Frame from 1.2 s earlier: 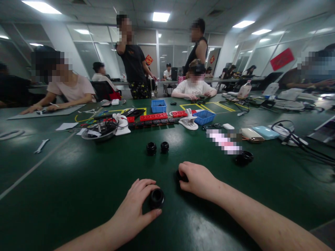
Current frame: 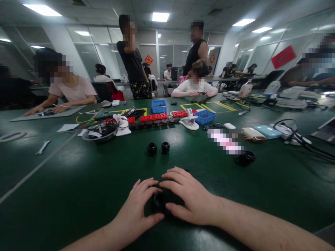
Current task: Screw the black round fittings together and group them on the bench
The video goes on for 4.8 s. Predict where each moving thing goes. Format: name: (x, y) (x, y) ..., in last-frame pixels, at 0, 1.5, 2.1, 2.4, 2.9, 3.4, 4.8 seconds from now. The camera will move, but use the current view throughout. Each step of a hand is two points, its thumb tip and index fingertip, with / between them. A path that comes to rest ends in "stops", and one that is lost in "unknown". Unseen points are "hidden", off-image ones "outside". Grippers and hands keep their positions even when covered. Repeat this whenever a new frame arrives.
black round fitting: (159, 202) (225, 201) (270, 178) (266, 168) (261, 154) (264, 154) (261, 156)
black ring nut: (186, 172) (186, 172) (186, 172) (186, 172) (186, 172) (186, 172) (183, 181)
left hand: (160, 214)/(162, 196) (161, 224)/(156, 180) unknown
right hand: (168, 208)/(159, 186) (230, 202)/(221, 196) (269, 176)/(265, 174) unknown

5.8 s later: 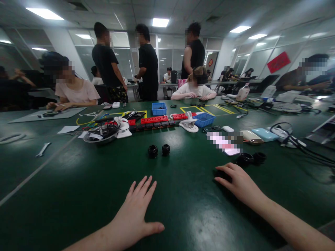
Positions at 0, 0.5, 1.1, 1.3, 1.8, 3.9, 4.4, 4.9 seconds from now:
black ring nut: (222, 176) (267, 185) (277, 156) (283, 151) (264, 153) (258, 155) stops
right hand: (216, 177)/(215, 169) (259, 185)/(260, 179) (266, 153)/(272, 155) (277, 146)/(287, 147) (263, 149)/(270, 146) unknown

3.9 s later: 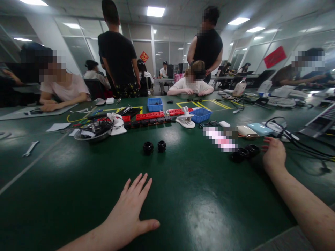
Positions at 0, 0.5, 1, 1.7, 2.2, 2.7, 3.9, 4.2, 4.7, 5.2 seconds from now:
black round fitting: (148, 148) (148, 148) (148, 148) (148, 148) (148, 148) (149, 148) (183, 232) (179, 221) (173, 204) (173, 206)
left hand: (158, 221)/(153, 179) (158, 220)/(153, 181) (158, 226)/(153, 181) (142, 152)/(140, 137) (141, 150)/(142, 144) (150, 149)/(149, 145) outside/(187, 215) (184, 231)/(181, 205) (175, 217)/(177, 197) (174, 221)/(182, 195)

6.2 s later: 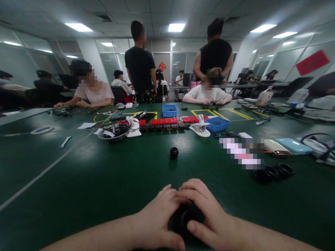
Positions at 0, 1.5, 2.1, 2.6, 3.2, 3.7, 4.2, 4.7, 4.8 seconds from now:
black round fitting: (184, 220) (177, 214) (178, 216) (176, 214) (180, 214) (176, 214) (182, 213) (178, 216) (177, 216)
left hand: (193, 250)/(195, 204) (183, 234)/(188, 207) (179, 236)/(189, 209) (182, 238)/(188, 208) (178, 237)/(188, 211) (179, 239)/(185, 213) (180, 236)/(188, 209) (179, 236)/(186, 214) (179, 236)/(185, 216)
right hand: (192, 230)/(177, 197) (190, 247)/(175, 235) (189, 232)/(174, 219) (196, 248)/outside (183, 222)/(176, 211) (193, 232)/(189, 249) (184, 218)/(179, 200) (184, 221)/(173, 216) (187, 225)/(173, 224)

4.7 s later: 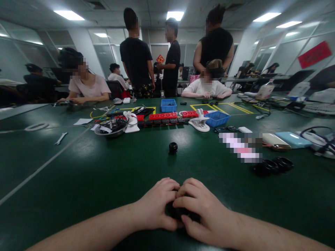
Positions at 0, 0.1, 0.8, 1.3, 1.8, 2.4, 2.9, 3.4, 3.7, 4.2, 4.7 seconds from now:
left hand: (179, 230)/(186, 208) (179, 229)/(184, 210) (182, 230)/(186, 200) (180, 231)/(188, 203) (182, 229)/(187, 205) (181, 229)/(189, 201) (179, 229)/(186, 203) (182, 233)/(185, 208) (183, 231)/(187, 200) (179, 231)/(187, 203) (181, 231)/(187, 207)
right hand: (184, 216)/(172, 211) (187, 220)/(173, 219) (197, 235)/(178, 242) (177, 219)/(178, 200) (193, 228)/(179, 235) (190, 222)/(176, 205) (180, 216)/(180, 203) (191, 234)/(172, 229) (189, 244)/(172, 237) (178, 221)/(177, 196) (189, 232)/(175, 232)

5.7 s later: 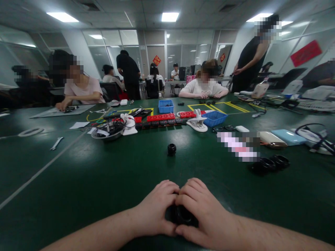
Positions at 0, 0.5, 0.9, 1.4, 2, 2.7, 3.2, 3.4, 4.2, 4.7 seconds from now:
right hand: (177, 230)/(175, 210) (192, 235)/(177, 235) (192, 237)/(175, 243) (179, 223)/(173, 202) (190, 229)/(176, 233) (197, 236)/(182, 237) (179, 223)/(175, 208) (184, 222)/(172, 215) (196, 236)/(179, 238) (183, 225)/(175, 212)

